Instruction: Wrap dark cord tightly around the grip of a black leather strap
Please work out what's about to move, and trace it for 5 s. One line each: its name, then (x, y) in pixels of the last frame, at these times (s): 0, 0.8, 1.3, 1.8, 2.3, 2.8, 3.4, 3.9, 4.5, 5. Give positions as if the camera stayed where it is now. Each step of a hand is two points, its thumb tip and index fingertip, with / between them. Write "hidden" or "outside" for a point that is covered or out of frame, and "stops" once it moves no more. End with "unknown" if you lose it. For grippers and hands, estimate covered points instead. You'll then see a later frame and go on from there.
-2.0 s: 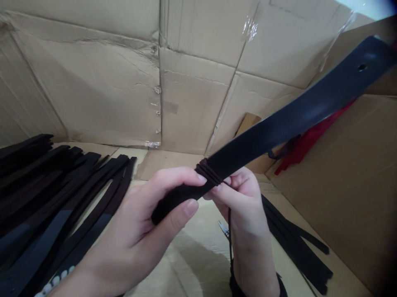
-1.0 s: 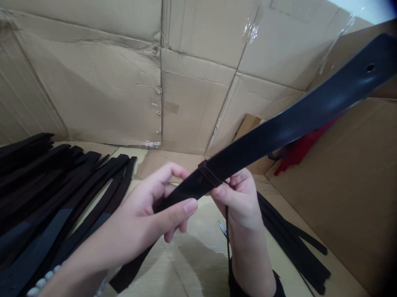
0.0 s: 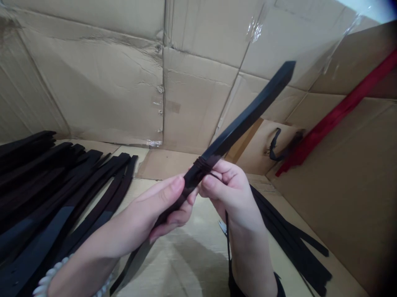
left hand: (187, 174)/(195, 207) (196, 182)/(186, 180) (196, 187)/(197, 182) (199, 179)/(201, 195) (198, 183)/(195, 180) (189, 183)/(191, 157) (196, 185)/(191, 175) (190, 174)/(197, 194) (183, 170)/(192, 173) (190, 181)/(199, 158)
right hand: (198, 177)/(192, 170) (197, 170)/(194, 165) (199, 172)/(199, 174) (204, 165)/(192, 160) (202, 168)/(194, 159) (201, 167)/(195, 162) (202, 166)/(195, 165) (196, 166)/(185, 167) (200, 169)/(204, 180) (197, 172)/(199, 177)

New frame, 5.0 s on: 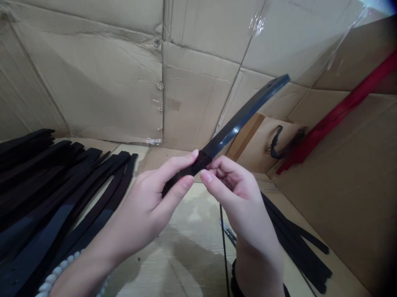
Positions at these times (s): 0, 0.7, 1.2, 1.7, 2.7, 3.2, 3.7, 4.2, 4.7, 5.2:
curved black leather strap: (212, 149) (214, 155) (227, 166) (238, 171) (229, 188) (233, 201) (222, 186) (219, 182) (194, 211) (183, 215)
dark cord: (203, 158) (205, 167) (211, 177) (220, 178) (211, 193) (215, 203) (204, 192) (204, 189) (185, 223) (176, 226)
left hand: (190, 179)/(200, 156) (195, 191)/(197, 182) (198, 181)/(199, 205) (195, 187)/(190, 198) (200, 192)/(184, 210) (204, 198)/(188, 218) (196, 188)/(176, 211) (200, 193)/(194, 214) (184, 236)/(177, 249) (169, 223)/(173, 263)
right hand: (197, 170)/(199, 175) (199, 180)/(199, 178) (204, 191)/(196, 171) (218, 199)/(201, 167) (209, 178)/(201, 182) (205, 187)/(206, 189) (197, 185)/(190, 181) (201, 207)/(195, 206) (183, 237)/(183, 236) (175, 236)/(178, 242)

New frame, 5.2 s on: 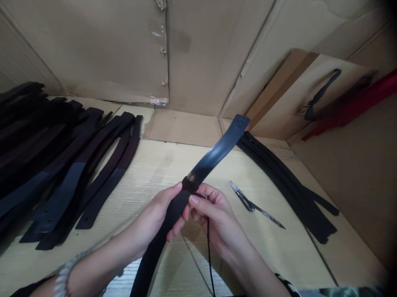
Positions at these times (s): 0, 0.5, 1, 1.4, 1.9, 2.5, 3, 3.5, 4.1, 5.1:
curved black leather strap: (197, 175) (197, 183) (204, 188) (201, 184) (211, 179) (217, 186) (216, 185) (231, 203) (246, 229) (227, 200)
dark cord: (190, 186) (189, 194) (199, 198) (195, 198) (207, 191) (207, 194) (204, 194) (216, 213) (227, 231) (212, 210)
left hand: (182, 183)/(187, 217) (183, 192)/(193, 223) (199, 224)/(197, 211) (199, 223)/(191, 217) (186, 199)/(213, 237) (201, 212)/(196, 220) (194, 217)/(192, 214) (194, 238)/(205, 225) (204, 262)/(218, 266) (186, 237)/(200, 222)
right hand: (189, 196)/(192, 200) (192, 192)/(199, 205) (202, 208)/(195, 197) (200, 206)/(200, 210) (209, 193)/(207, 209) (210, 202)/(203, 193) (199, 210)/(196, 189) (193, 193)/(195, 199) (211, 197)/(208, 200) (202, 193)/(204, 198)

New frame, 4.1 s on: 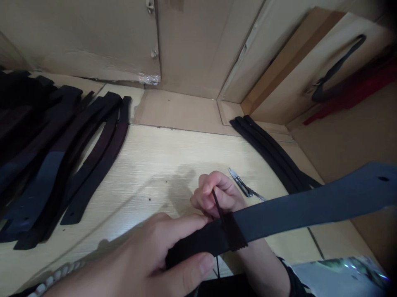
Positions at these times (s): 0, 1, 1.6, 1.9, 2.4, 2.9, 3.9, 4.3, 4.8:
curved black leather strap: (251, 223) (230, 192) (220, 179) (211, 169) (206, 163) (214, 163) (219, 168) (204, 149) (207, 154)
dark cord: (233, 231) (212, 203) (204, 190) (198, 180) (197, 173) (204, 176) (209, 179) (193, 164) (198, 167)
left hand: (204, 262)/(220, 265) (183, 235)/(198, 217) (181, 220)/(188, 185) (180, 204)/(186, 183) (187, 203)/(185, 189) (176, 191)/(199, 222) (183, 199)/(203, 225) (164, 185)/(170, 229) (173, 187)/(184, 221)
right hand: (212, 190)/(208, 193) (201, 185)/(203, 189) (201, 192)/(203, 193) (198, 201)/(203, 201) (198, 182)/(204, 191) (203, 184)/(204, 196) (217, 182)/(211, 197) (207, 186)/(199, 198) (211, 186)/(203, 191)

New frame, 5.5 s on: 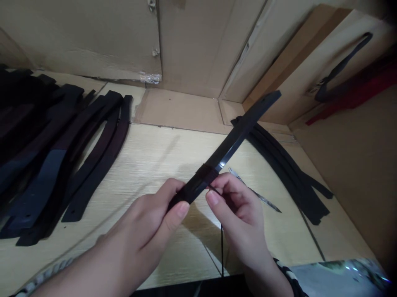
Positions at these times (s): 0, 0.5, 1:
curved black leather strap: (215, 163) (226, 164) (218, 189)
dark cord: (207, 174) (217, 178) (212, 209)
left hand: (187, 206)/(189, 194) (194, 207)/(191, 204) (202, 215)/(211, 212)
right hand: (206, 191)/(210, 200) (214, 189)/(221, 204) (213, 228)/(219, 231)

